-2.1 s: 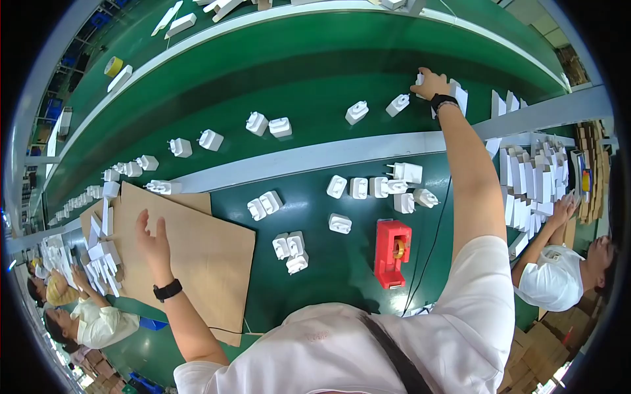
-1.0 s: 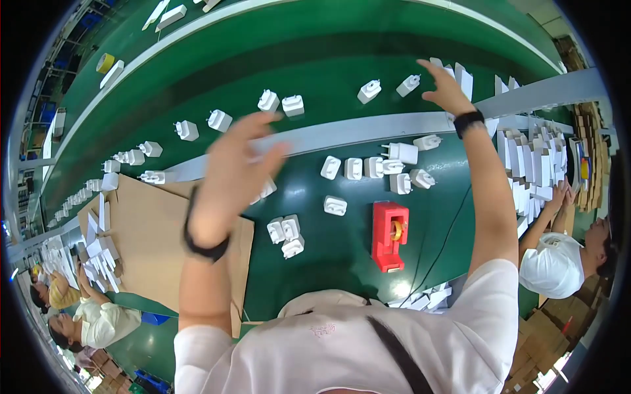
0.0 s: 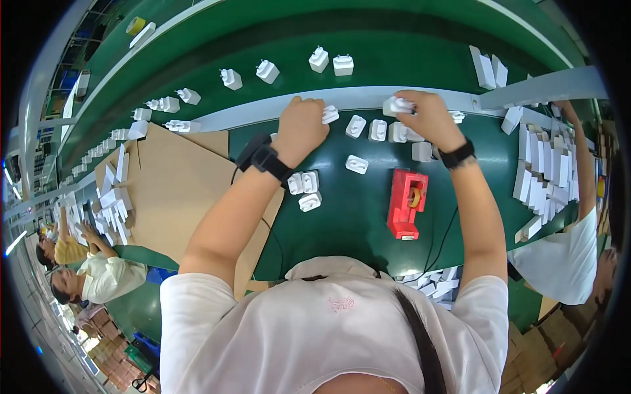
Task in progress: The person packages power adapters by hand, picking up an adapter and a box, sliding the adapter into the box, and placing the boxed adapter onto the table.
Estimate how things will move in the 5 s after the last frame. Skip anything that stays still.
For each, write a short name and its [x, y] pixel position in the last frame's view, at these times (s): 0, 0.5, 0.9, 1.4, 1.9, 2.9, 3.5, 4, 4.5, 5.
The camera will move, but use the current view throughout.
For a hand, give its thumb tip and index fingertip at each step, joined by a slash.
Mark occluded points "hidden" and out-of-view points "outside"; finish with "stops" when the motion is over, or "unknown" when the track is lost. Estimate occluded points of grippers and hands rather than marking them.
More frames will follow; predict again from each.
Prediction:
white power adapter: [398, 105] [381, 113] stops
white power adapter: [343, 65] [343, 65] [343, 65] [343, 65] [343, 65] [384, 162] hidden hidden hidden hidden
small white box: hidden hidden hidden [106, 212] [124, 150] [317, 182] [286, 217] [440, 55] [442, 60] [428, 79]
large brown cardboard sheet: [182, 192] [182, 192] [182, 192] [182, 192] [182, 192] [182, 192] [182, 192] [212, 211] [220, 215] [222, 217]
left hand: [322, 122]/[320, 112] [322, 133]/[322, 120] [205, 369]/[179, 389] [123, 207]/[121, 203] [128, 157]/[123, 157] [323, 209]/[309, 165] [304, 239]/[281, 193] [193, 249]/[171, 258] [188, 266]/[193, 265] [211, 279]/[223, 281]
right hand: [402, 112]/[400, 91] [395, 111]/[393, 93] [417, 137]/[396, 97] [445, 191]/[429, 136] [423, 115]/[416, 66] [399, 175]/[421, 107] [305, 242]/[303, 171] [442, 54]/[459, 46] [450, 49]/[452, 38] [469, 66]/[460, 40]

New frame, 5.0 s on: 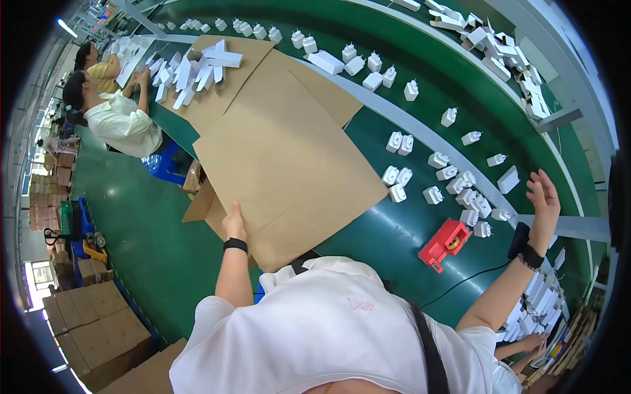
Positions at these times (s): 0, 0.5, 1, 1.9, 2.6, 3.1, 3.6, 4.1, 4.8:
white power adapter: [496, 160] [496, 160] [496, 160] [496, 160] [496, 160] [496, 160] [496, 160] [523, 194] [507, 178]
white power adapter: [471, 138] [471, 138] [471, 138] [471, 138] [471, 138] [471, 138] [471, 138] [471, 138] [504, 172]
white power adapter: [449, 117] [449, 117] [449, 117] [449, 117] [449, 117] [449, 117] [449, 117] [449, 117] [494, 161]
white power adapter: [411, 91] [411, 91] [411, 91] [411, 91] [411, 91] [411, 91] [411, 91] [451, 124] [490, 157]
white power adapter: [389, 76] [389, 76] [389, 76] [389, 76] [428, 103] [457, 212] [470, 250] stops
white power adapter: [354, 66] [354, 66] [354, 66] [354, 66] [394, 81] [281, 138] hidden hidden hidden
white power adapter: [373, 81] [373, 81] [378, 82] [352, 148] [358, 149] stops
small white box: [326, 62] [326, 62] [345, 71] [316, 144] [316, 135] stops
large brown cardboard sheet: [284, 163] [280, 157] [288, 143] stops
left hand: [235, 200]/[240, 210] [234, 196]/[240, 203] [330, 65]/[340, 54] [310, 145]/[322, 140] [386, 93]/[378, 87] [287, 145]/[275, 142] [328, 139]/[316, 116] [462, 136]/[461, 107] [491, 167]/[495, 155]
right hand: [538, 182]/[540, 169] [473, 178]/[475, 161] [394, 86]/[390, 82] [369, 145]/[357, 128] [428, 106]/[431, 95] [456, 226]/[469, 211] [465, 259]/[479, 247] [515, 196]/[531, 184] [502, 182]/[508, 170]

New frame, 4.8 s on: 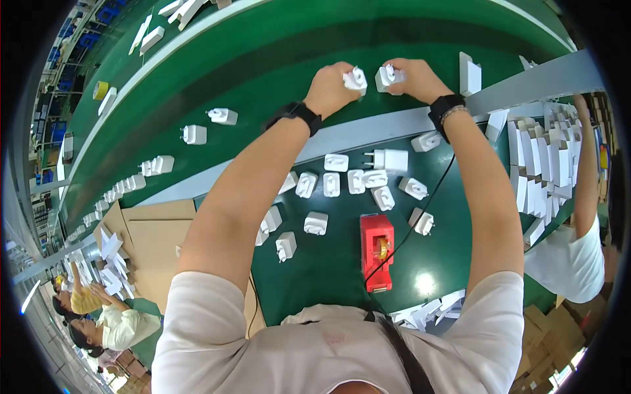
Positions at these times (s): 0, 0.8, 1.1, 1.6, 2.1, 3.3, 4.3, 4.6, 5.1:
white power adapter: [396, 78] [294, 275] [299, 279] stops
white power adapter: [384, 79] [286, 277] stops
white power adapter: [359, 80] [274, 280] stops
white power adapter: [349, 81] [269, 283] stops
white power adapter: [224, 116] [224, 116] [224, 116] [224, 116] [250, 101] [256, 176] [238, 187] stops
white power adapter: [194, 134] [194, 134] [194, 134] [194, 134] [244, 104] [248, 185] [231, 193] stops
white power adapter: [163, 164] [163, 164] [163, 164] [163, 164] [203, 136] [245, 186] [221, 201] stops
white power adapter: [149, 168] [149, 168] [149, 168] [149, 168] [192, 137] [235, 192] [211, 207] stops
left hand: [361, 92]/[353, 72] [275, 288]/[263, 275] [272, 299]/[252, 274] [159, 170]/[155, 142] [190, 158]/[186, 134] [241, 207]/[233, 184] [176, 299]/[171, 298] [154, 345]/[143, 338] [128, 382]/[114, 374]
right hand: [394, 89]/[388, 65] [298, 285]/[285, 269] [303, 308]/[289, 281] [277, 96]/[238, 76] [238, 119]/[232, 93] [259, 192]/[241, 173] [268, 285]/[246, 259] [196, 307]/[171, 280] [167, 162]/[156, 133]

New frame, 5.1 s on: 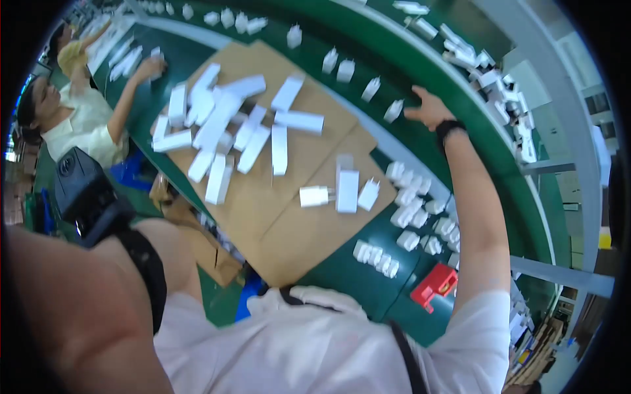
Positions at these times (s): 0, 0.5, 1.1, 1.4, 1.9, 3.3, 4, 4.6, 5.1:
white power adapter: [394, 110] [427, 110] [462, 273] [443, 293] [454, 261] hidden hidden hidden hidden
white power adapter: [371, 90] [371, 90] [371, 90] [371, 90] [371, 90] [417, 103] [425, 244] [401, 211] hidden
small white box: [299, 121] [272, 118] [375, 239] [387, 276] [404, 262] hidden [471, 183] stops
small white box: [279, 150] [279, 150] [279, 150] [279, 150] [279, 150] [321, 162] [391, 217] [392, 210] [429, 157]
left hand: [144, 224]/[114, 167] [301, 126]/[311, 109] [358, 260]/[373, 232] [377, 295]/[386, 264] [400, 283]/[399, 251] [331, 165]/[330, 147] [400, 210]/[397, 196] [384, 192]/[401, 195] [351, 189]/[347, 177]
right hand: [402, 108]/[408, 85] [429, 113]/[428, 97] [472, 287]/[464, 263] [454, 301]/[453, 273] [446, 273]/[471, 254] [412, 113]/[422, 107] [411, 256]/[434, 237] [409, 236]/[417, 220] [445, 156]/[454, 128]

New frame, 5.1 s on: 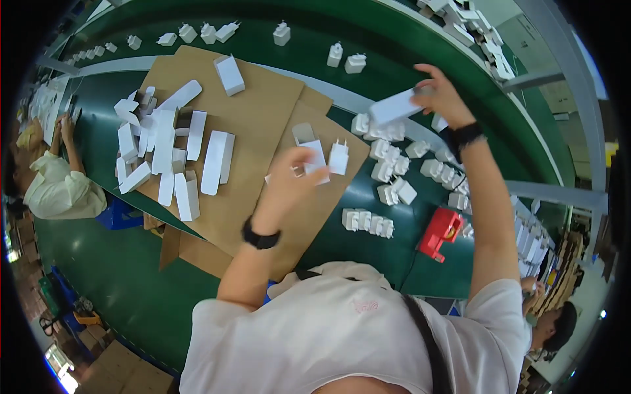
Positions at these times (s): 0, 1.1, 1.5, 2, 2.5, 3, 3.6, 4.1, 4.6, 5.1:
white power adapter: [355, 63] [404, 175] [401, 191] hidden hidden hidden hidden hidden hidden hidden
white power adapter: [335, 54] [335, 54] [335, 54] [335, 54] [335, 54] [394, 61] [459, 339] hidden hidden hidden
white power adapter: [282, 33] [282, 33] [282, 33] [282, 33] [282, 33] [282, 33] [282, 33] [282, 33] [282, 33] [351, 42]
small white box: [396, 106] [442, 108] stops
small white box: [214, 163] [320, 143] [352, 186] [379, 162] [415, 82] [439, 95] stops
small white box: [230, 75] [230, 75] [230, 75] [230, 75] [236, 74] [278, 86] [365, 195] [381, 186] [414, 83] [436, 102]
small white box: hidden hidden hidden hidden hidden hidden [184, 133] [184, 133] [190, 118] [184, 125]
left hand: [315, 166]/[308, 154] [310, 146]/[318, 128] [363, 191]/[363, 159] [387, 169]/[387, 144] [241, 65]/[216, 57] [261, 76]/[265, 69] [355, 194]/[358, 165] [385, 190]/[365, 145] [183, 136]/[185, 103] [191, 134]/[188, 101]
right hand: [414, 101]/[416, 69] [417, 183]/[419, 159] [414, 207]/[422, 182] [395, 186]/[400, 150] [427, 87]/[418, 74] [376, 83]/[381, 63] [424, 196]/[428, 170] [391, 194]/[390, 124] [427, 72]/[432, 56] [368, 71]/[374, 60]

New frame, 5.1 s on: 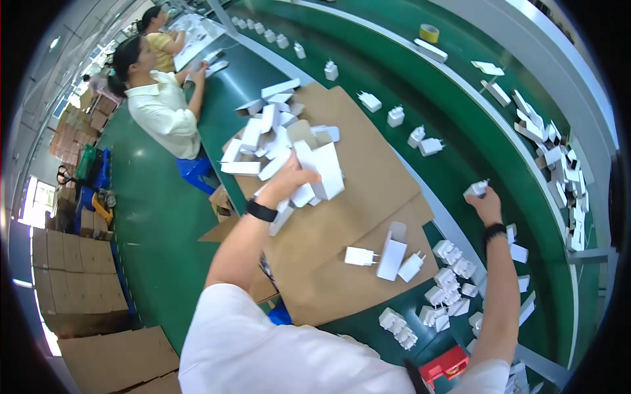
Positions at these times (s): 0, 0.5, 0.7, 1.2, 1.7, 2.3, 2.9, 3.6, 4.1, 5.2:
white power adapter: [477, 190] outside outside hidden outside hidden hidden hidden hidden hidden
white power adapter: [431, 147] [431, 147] [431, 147] [431, 147] [431, 147] [431, 147] [453, 172] [512, 328] [435, 391] [440, 325]
small white box: [317, 165] [394, 288] [412, 334] [408, 359] [417, 333] [507, 238] stops
small white box: [321, 178] [321, 178] [321, 178] [321, 178] [321, 178] [314, 183] [327, 176] [394, 242] [400, 288] [414, 283]
left hand: [317, 175]/[328, 146] [392, 301]/[407, 264] [401, 341]/[421, 303] [399, 369]/[419, 341] [413, 351]/[428, 318] [363, 191]/[357, 165] [341, 196]/[330, 177] [398, 273]/[411, 245] [390, 327]/[415, 295] [405, 318]/[421, 276]
right hand: [471, 199]/[480, 190] [454, 360]/[481, 326] [455, 372]/[486, 346] [458, 387]/[471, 378] [458, 365]/[480, 347] [516, 237]/[522, 219] [455, 173]/[469, 166] [526, 315]/[529, 276] [456, 389]/[452, 360] [443, 335]/[468, 315]

